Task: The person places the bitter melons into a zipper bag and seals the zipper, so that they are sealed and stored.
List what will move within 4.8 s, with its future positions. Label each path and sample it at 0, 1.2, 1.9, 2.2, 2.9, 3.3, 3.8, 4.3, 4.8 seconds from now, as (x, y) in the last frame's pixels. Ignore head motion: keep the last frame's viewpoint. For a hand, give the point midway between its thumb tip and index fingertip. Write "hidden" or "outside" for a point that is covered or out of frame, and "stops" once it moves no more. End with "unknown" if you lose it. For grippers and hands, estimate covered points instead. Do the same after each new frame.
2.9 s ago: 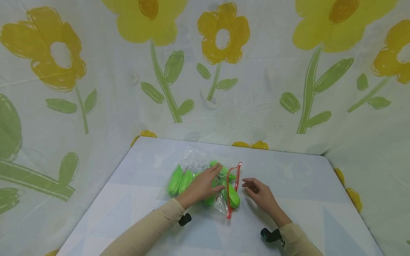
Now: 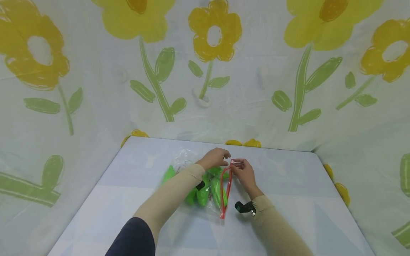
right hand: (231, 163) (228, 165) (227, 166) (226, 165) (225, 167) (225, 173) (223, 183) (225, 193) (226, 204)

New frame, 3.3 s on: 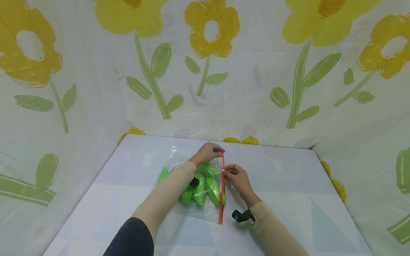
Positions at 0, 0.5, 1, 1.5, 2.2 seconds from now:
right hand: (222, 171) (221, 180) (222, 191) (223, 202) (225, 213)

